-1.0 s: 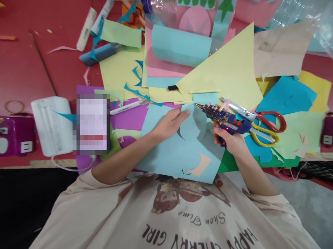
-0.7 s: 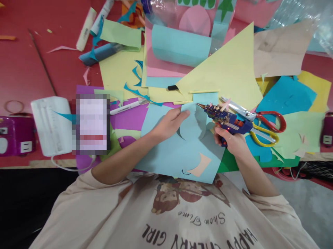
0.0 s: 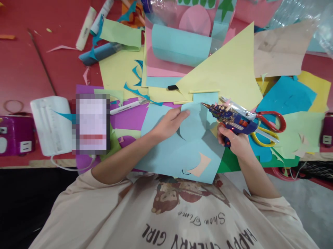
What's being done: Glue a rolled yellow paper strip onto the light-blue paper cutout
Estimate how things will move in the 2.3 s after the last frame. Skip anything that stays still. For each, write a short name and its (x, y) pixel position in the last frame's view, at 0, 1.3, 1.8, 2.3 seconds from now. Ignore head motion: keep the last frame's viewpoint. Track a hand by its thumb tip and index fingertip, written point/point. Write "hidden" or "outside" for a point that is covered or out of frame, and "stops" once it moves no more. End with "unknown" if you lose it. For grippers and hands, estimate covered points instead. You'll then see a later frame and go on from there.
dark blue hot glue gun: (234, 120) (240, 120) (280, 107) (297, 106)
right hand: (218, 127)/(221, 134) (223, 127)/(225, 133) (266, 116)/(269, 115) unknown

